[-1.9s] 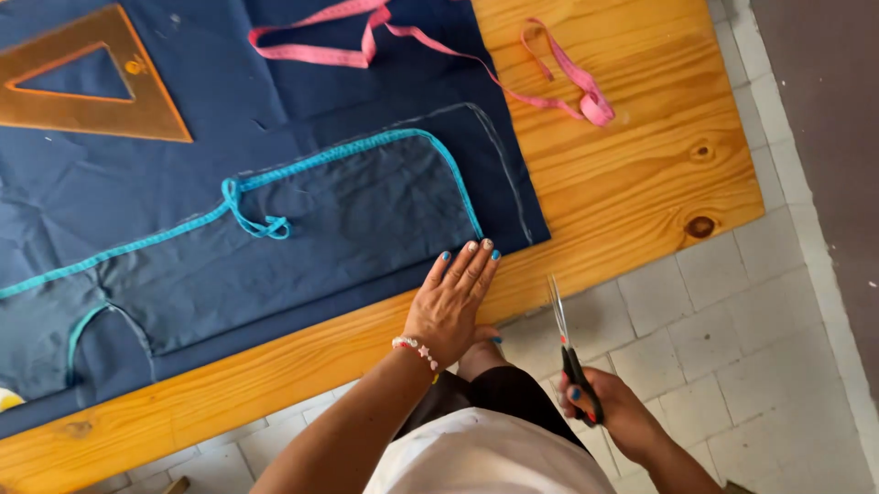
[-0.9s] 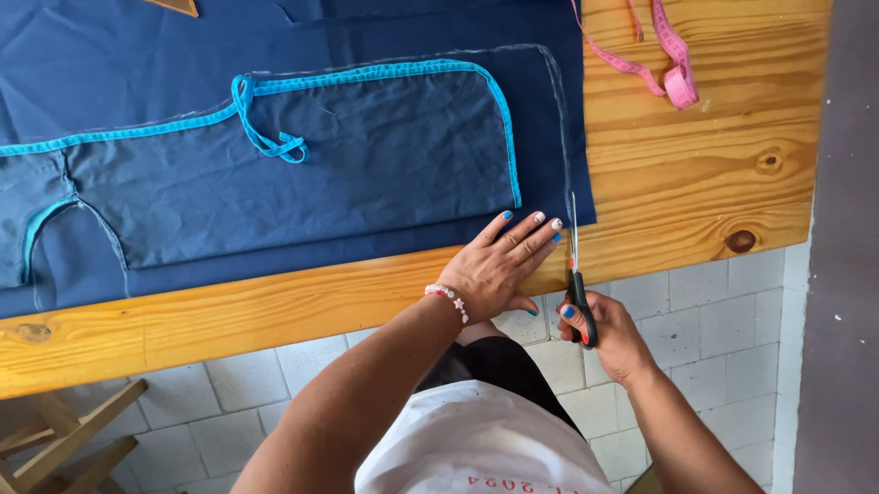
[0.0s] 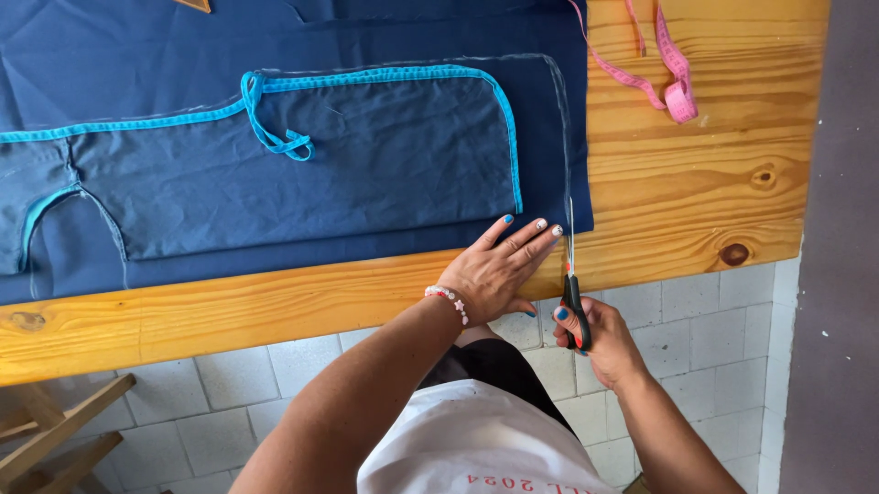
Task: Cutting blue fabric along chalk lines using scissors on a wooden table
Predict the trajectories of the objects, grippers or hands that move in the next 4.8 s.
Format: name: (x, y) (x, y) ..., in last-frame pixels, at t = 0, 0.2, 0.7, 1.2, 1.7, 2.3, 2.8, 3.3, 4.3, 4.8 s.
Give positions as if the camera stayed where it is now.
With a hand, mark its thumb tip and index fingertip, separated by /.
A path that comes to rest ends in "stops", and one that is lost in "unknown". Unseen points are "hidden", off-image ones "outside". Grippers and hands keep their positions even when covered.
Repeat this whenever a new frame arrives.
black-handled scissors: (570, 273) (570, 274) (570, 274) (573, 261) (576, 249) (577, 245) (576, 232) (578, 228) (575, 205) (576, 201)
right hand: (555, 306)/(562, 321) (553, 308)/(560, 323) (550, 305)/(563, 324) (556, 290)/(566, 311) (559, 275)/(567, 296) (557, 273)/(568, 295) (558, 258)/(565, 281) (556, 258)/(571, 281) (554, 234)/(570, 259) (556, 229)/(573, 255)

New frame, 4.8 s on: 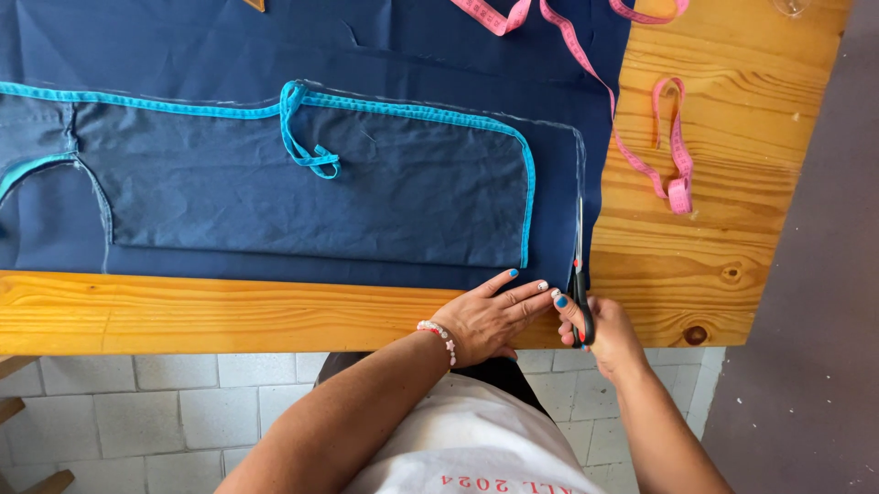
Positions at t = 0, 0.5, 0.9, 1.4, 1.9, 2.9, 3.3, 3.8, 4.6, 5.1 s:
black-handled scissors: (578, 269) (582, 256) (583, 245) (589, 234) (592, 221) (598, 195) (607, 181) (614, 177) (631, 155) (630, 138)
left hand: (511, 356)/(545, 304) (510, 354)/(544, 304) (510, 355)/(545, 304) (509, 353)/(543, 304) (508, 353)/(541, 304) (508, 353)/(541, 302) (509, 350)/(543, 303) (511, 349)/(541, 301) (515, 341)/(526, 314) (515, 331)/(533, 307)
right hand: (556, 292)/(565, 317) (559, 282)/(567, 305) (561, 270)/(572, 294) (570, 261)/(581, 283) (572, 250)/(585, 272) (583, 227)/(599, 248) (593, 219)/(612, 233) (612, 219)/(634, 225) (644, 193)/(677, 189) (655, 175)/(680, 160)

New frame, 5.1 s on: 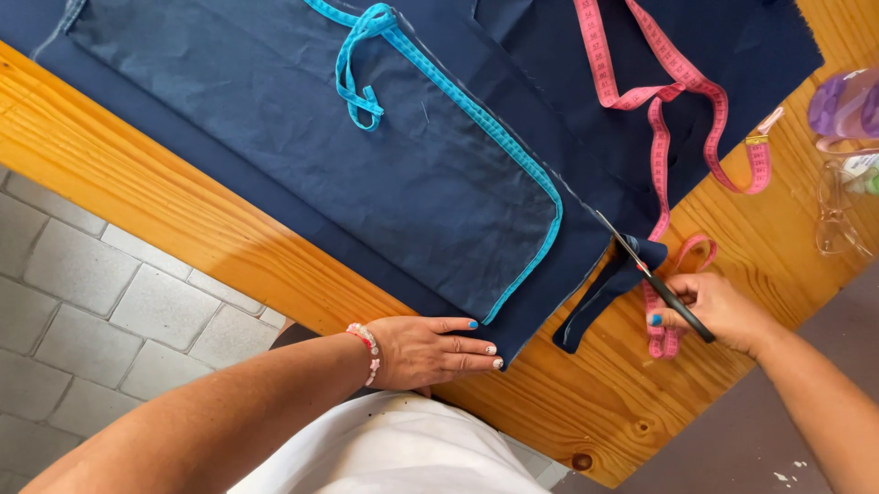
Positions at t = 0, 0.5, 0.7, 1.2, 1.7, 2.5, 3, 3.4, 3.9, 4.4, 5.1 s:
black-handled scissors: (646, 272) (646, 265) (644, 262) (641, 258) (640, 256) (630, 245) (621, 235) (612, 226) (606, 218) (598, 211) (583, 198)
right hand: (646, 318)/(674, 319) (648, 310)/(686, 310) (647, 308)/(660, 304) (645, 305)/(661, 297) (644, 301)/(673, 302) (634, 291)/(667, 292) (621, 283)/(646, 284) (613, 276)/(644, 270) (610, 267)/(639, 266) (602, 261)/(635, 257) (587, 250)/(616, 249)

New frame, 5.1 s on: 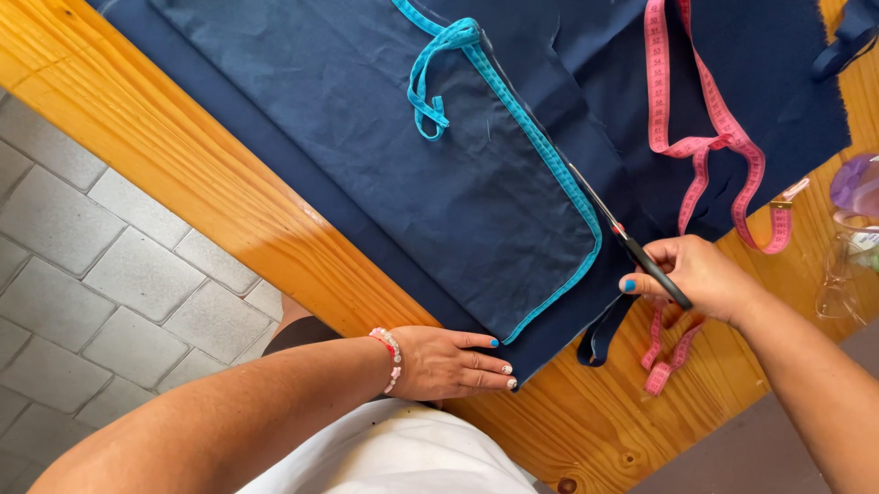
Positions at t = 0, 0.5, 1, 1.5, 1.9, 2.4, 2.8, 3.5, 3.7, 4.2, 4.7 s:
black-handled scissors: (624, 236) (620, 226) (611, 216) (602, 204) (594, 191) (584, 178) (585, 173) (570, 159) (560, 148) (551, 137) (547, 133)
right hand: (620, 287)/(649, 290) (617, 276)/(649, 282) (609, 264)/(631, 272) (600, 254)/(628, 258) (593, 243)/(616, 244) (583, 231)/(604, 233) (582, 226)/(620, 230) (564, 211)/(598, 223) (554, 201)/(583, 208) (545, 191)/(579, 196) (539, 184)/(574, 195)

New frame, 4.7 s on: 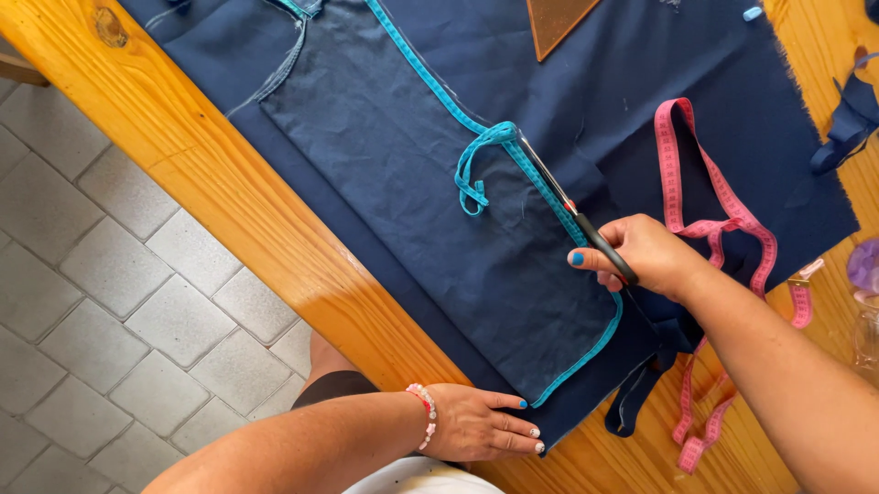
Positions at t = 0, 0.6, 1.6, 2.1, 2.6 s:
black-handled scissors: (575, 214) (568, 204) (557, 186) (553, 179) (551, 181)
right hand: (569, 257)/(601, 268) (559, 249)/(586, 262) (545, 228)/(580, 247) (539, 221)/(572, 238) (535, 223)/(570, 243)

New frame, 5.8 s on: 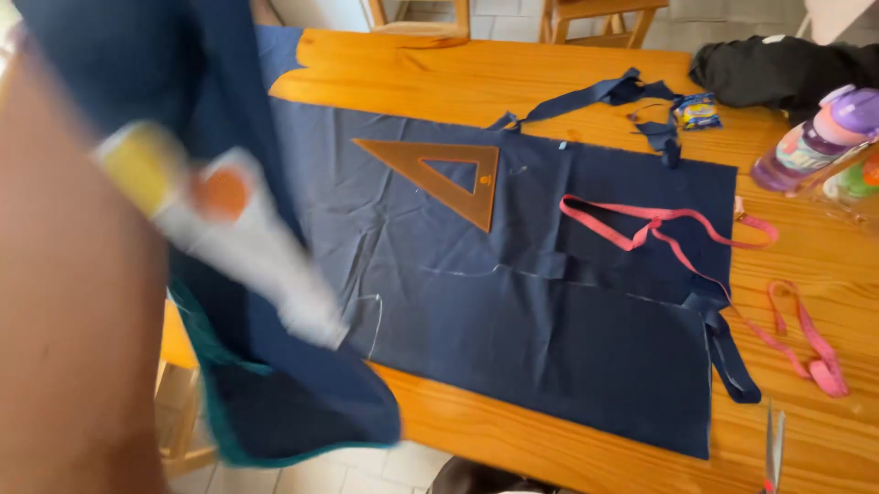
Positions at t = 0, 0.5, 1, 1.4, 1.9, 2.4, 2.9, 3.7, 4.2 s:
black-handled scissors: (771, 473) (754, 477) (737, 481) (616, 282) (561, 256) (540, 246) (524, 236) stops

